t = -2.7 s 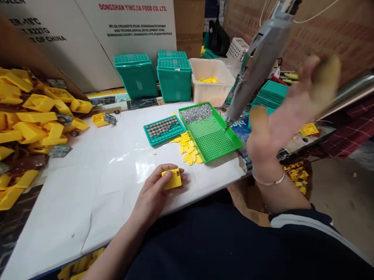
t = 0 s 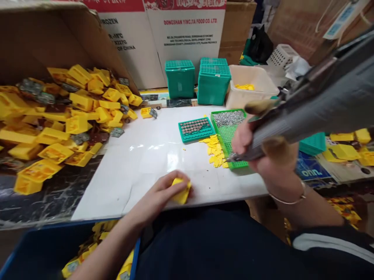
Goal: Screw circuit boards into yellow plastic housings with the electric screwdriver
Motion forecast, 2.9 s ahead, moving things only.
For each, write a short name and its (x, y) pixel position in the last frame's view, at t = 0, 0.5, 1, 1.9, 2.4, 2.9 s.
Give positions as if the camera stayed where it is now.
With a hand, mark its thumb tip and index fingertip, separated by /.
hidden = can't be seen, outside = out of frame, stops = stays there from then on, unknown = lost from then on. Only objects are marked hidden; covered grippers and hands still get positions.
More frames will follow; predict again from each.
grey electric screwdriver: (310, 107) (308, 90) (301, 100) stops
yellow plastic housing with wired circuit board: (147, 113) (147, 113) (153, 145) (170, 171) (181, 179) (190, 176)
right hand: (269, 132)/(244, 121) (262, 118)/(262, 110) (245, 144)/(257, 125) (185, 155)/(179, 153) (201, 177)/(206, 176) (198, 180)/(195, 177)

